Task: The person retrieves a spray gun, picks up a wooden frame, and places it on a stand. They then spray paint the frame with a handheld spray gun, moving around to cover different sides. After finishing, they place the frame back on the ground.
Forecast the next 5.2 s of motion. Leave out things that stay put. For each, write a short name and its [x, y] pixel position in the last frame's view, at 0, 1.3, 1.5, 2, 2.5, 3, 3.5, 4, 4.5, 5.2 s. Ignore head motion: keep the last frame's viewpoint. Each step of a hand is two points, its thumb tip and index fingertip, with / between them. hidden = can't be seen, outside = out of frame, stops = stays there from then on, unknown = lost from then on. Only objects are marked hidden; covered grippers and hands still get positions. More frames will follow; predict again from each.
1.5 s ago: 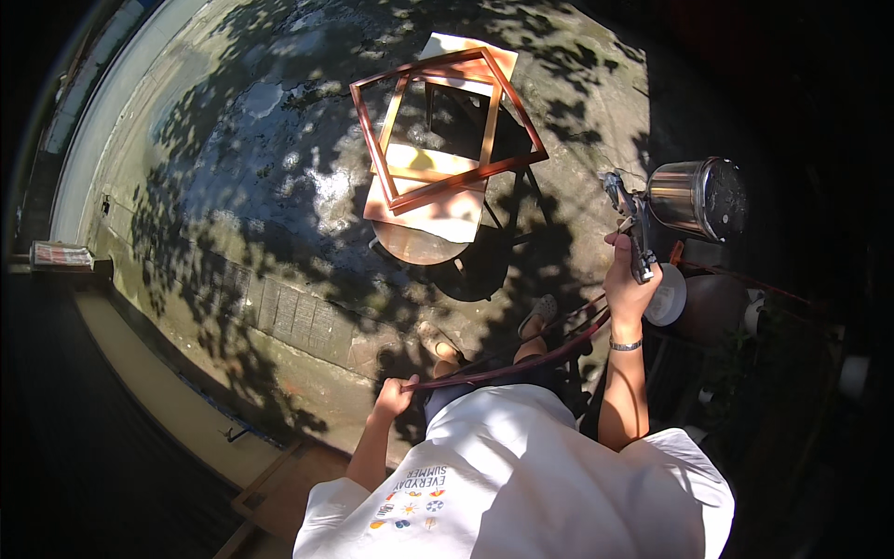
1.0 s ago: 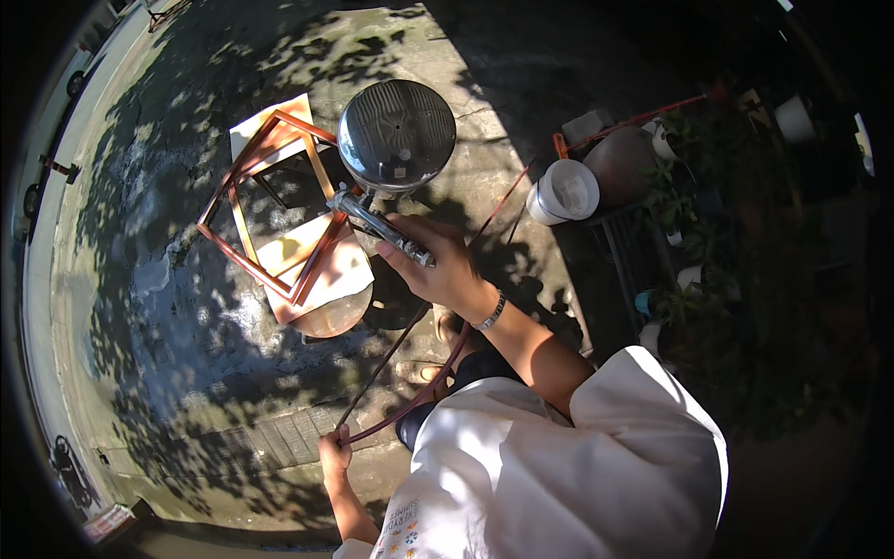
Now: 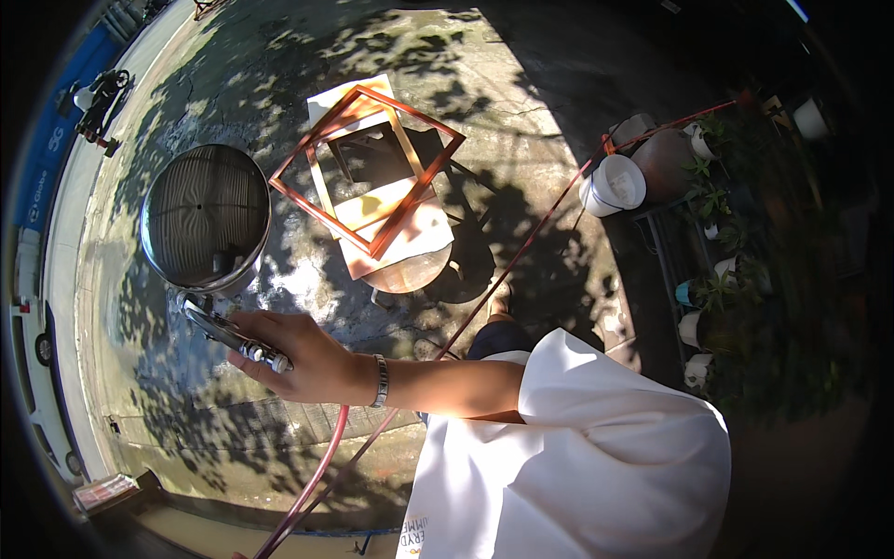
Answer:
metal spray gun with paint cup: [210, 254] [558, 121] [544, 136] [478, 217] [439, 250] [506, 140] [521, 139] [445, 244] [458, 194] [506, 99]
red air hose: [319, 475] [501, 283] [485, 297] [436, 365] [432, 386] [477, 292] [478, 296] [415, 370] [428, 348] [480, 264]
left hand: [240, 549]/[237, 547] [405, 323]/[393, 328] [392, 342]/[381, 348] [340, 361]/[327, 378] [346, 364]/[335, 378] [389, 329]/[376, 342] [380, 333]/[369, 346] [332, 347]/[319, 357] [341, 338]/[329, 349] [382, 307]/[369, 321]
right hand: [242, 360]/[236, 321] [550, 145]/[551, 154] [534, 156]/[534, 165] [471, 246]/[475, 252] [439, 281]/[443, 277] [498, 165]/[502, 173] [510, 162]/[512, 172] [436, 273]/[441, 272] [452, 225]/[457, 229] [498, 122]/[508, 132]

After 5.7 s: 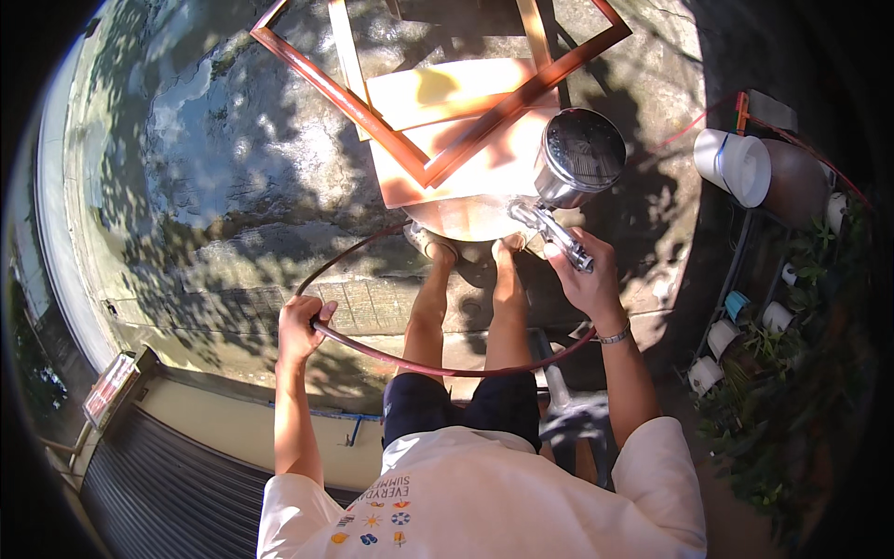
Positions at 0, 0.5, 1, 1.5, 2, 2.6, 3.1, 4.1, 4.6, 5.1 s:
metal spray gun with paint cup: [566, 176] [624, 146] [759, 74] outside outside outside outside outside outside outside
red air hose: [454, 372] [490, 346] [558, 236] [456, 161] [319, 271] [384, 139] [381, 107] [308, 242] [405, 88] [375, 154]
left hand: [337, 302]/[314, 319] [355, 310]/[332, 323] [374, 288]/[359, 299] [268, 222]/[256, 243] [218, 218]/[232, 236] [244, 185]/[233, 210] [239, 173]/[233, 198] [224, 183]/[233, 203] [245, 166]/[241, 185] [235, 166]/[230, 182]
right hand: [553, 247]/[557, 238] [601, 198]/[602, 202] [730, 78]/[716, 84] outside [319, 37]/[335, 41] outside outside outside outside outside

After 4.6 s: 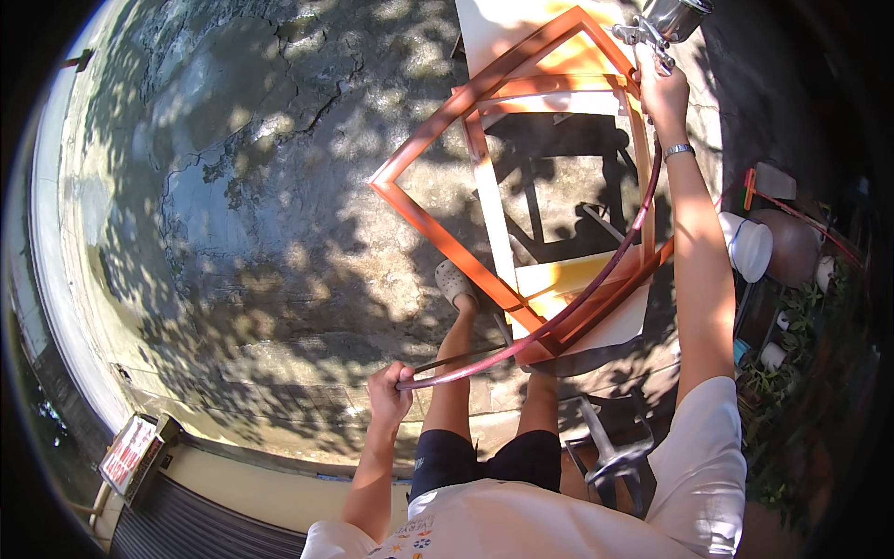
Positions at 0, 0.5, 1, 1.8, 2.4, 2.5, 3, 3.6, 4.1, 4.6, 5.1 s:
metal spray gun with paint cup: [662, 22] [656, 114] [544, 286] [557, 477] [469, 510] [485, 501] [547, 482] [414, 385] [326, 314] [487, 413] [549, 467]
red air hose: [573, 306] [530, 344] [424, 426] [369, 460] [285, 415] [310, 412] [383, 422] [261, 330] [234, 304] [305, 363] [377, 409]
left hand: [409, 363]/[404, 379] [373, 345]/[366, 358] [355, 356]/[353, 353] [315, 367]/[312, 362] [249, 318]/[247, 311] [267, 316]/[258, 304] [304, 368]/[297, 347] [240, 255]/[254, 249] [233, 242]/[244, 239] [269, 302]/[277, 288] [307, 348]/[309, 332]
right hand: [638, 52]/[640, 69] [622, 147]/[614, 157] [510, 348]/[508, 335] [509, 474]/[500, 466] [437, 491]/[432, 479] [452, 484]/[446, 474] [526, 466]/[516, 457] [361, 374]/[361, 373] [275, 329]/[292, 329] [444, 401]/[441, 395] [525, 448]/[518, 439]

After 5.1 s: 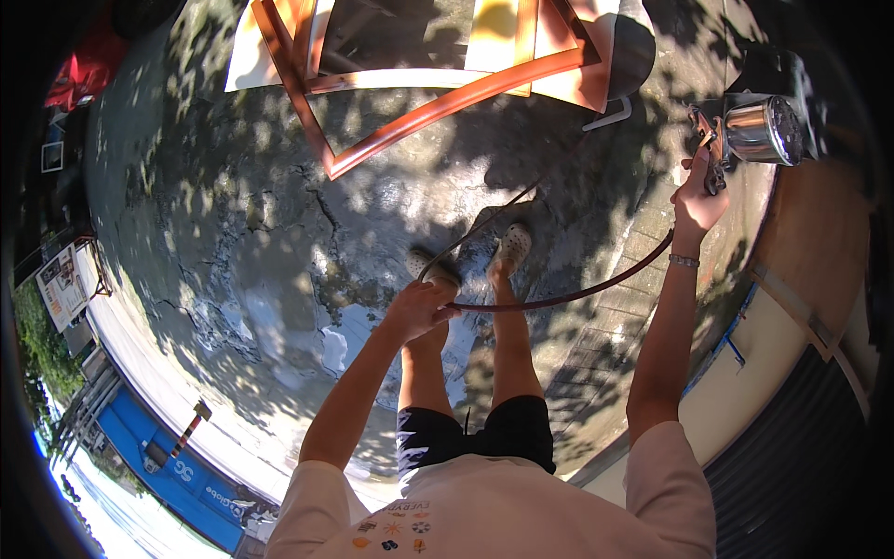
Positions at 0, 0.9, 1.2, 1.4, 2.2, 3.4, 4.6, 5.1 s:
metal spray gun with paint cup: [740, 136] [360, 243] [473, 157] [597, 99] [632, 163] [733, 107] outside outside
red air hose: [573, 296] [402, 361] [448, 364] [506, 343] [480, 335] [569, 291] [511, 236] [495, 159]
left hand: [458, 317]/[448, 306] [361, 324]/[365, 311] [381, 328]/[381, 314] [408, 320]/[404, 305] [390, 312]/[387, 299] [446, 304]/[440, 293] [400, 315]/[396, 312] [430, 302]/[427, 303]
right hand: [699, 149]/[689, 155] [343, 310]/[358, 293] [433, 231]/[453, 237] [558, 156]/[567, 171] [580, 201]/[579, 205] [694, 126]/[686, 138] outside outside

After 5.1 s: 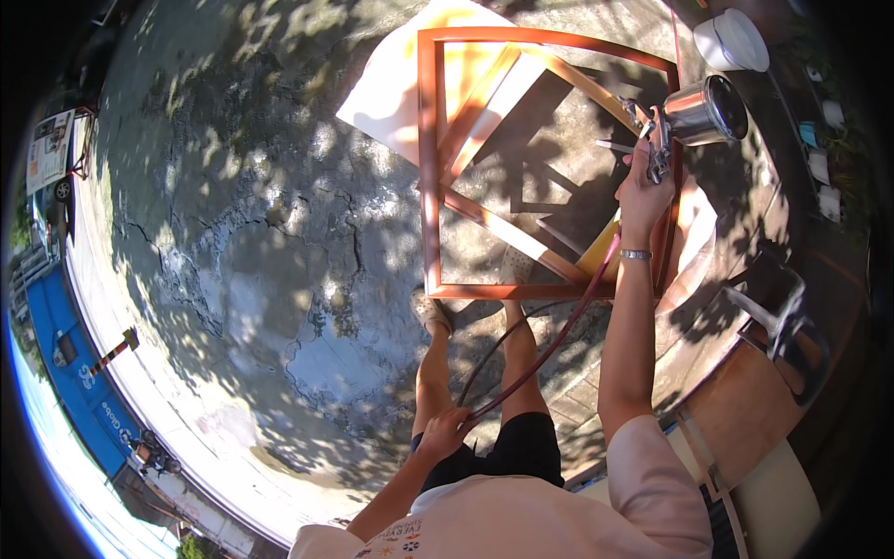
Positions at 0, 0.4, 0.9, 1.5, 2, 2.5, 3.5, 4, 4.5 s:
metal spray gun with paint cup: [684, 119] [540, 64] [686, 101] [751, 115] [545, 16] [612, 21] [596, 85] [592, 66] [769, 132]
red air hose: [559, 340] [537, 358] [591, 339] [648, 326] [585, 329] [590, 330] [535, 361] [543, 361] [650, 323]
left hand: [475, 423]/[469, 420] [486, 433]/[481, 429] [514, 429]/[508, 424] [545, 419]/[542, 410] [515, 427]/[513, 420] [515, 424]/[512, 417] [481, 434]/[476, 428] [493, 434]/[491, 425] [553, 418]/[552, 407]
right hand: [638, 144]/[631, 150] [513, 120]/[513, 123] [650, 129]/[649, 135] [722, 128]/[716, 146] [529, 57]/[537, 73] [589, 59]/[590, 64] [558, 125]/[558, 134] [561, 108]/[565, 115] [741, 137]/[735, 152]

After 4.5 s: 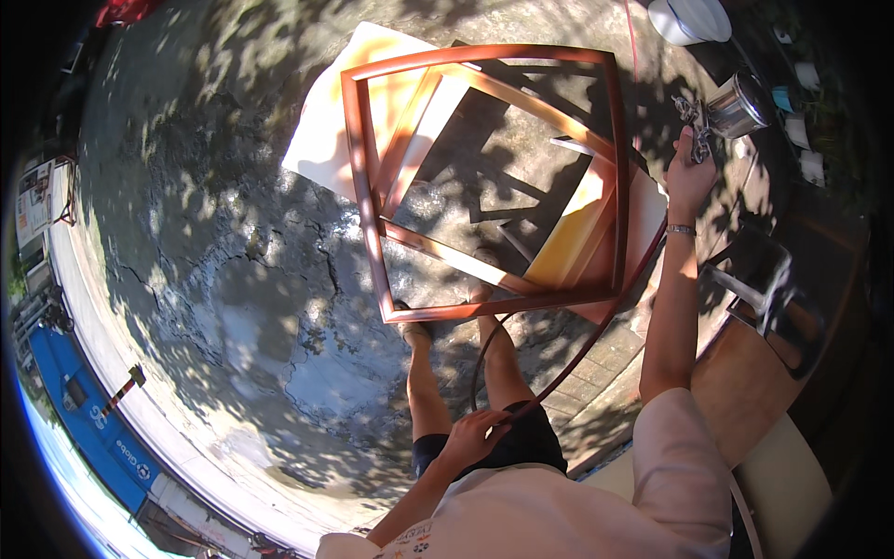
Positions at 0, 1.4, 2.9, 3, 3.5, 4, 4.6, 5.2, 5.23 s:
metal spray gun with paint cup: [719, 115] [823, 423] hidden hidden hidden hidden hidden hidden hidden
red air hose: [601, 330] [603, 399] [774, 266] [790, 238] [774, 80] outside outside hidden hidden
left hand: [508, 427]/[507, 416] [488, 415]/[481, 410] [706, 274]/[690, 277] [721, 247]/[704, 251] [694, 84]/[684, 84] outside unknown
right hand: [685, 126]/[682, 141] [773, 440]/[768, 423] unknown

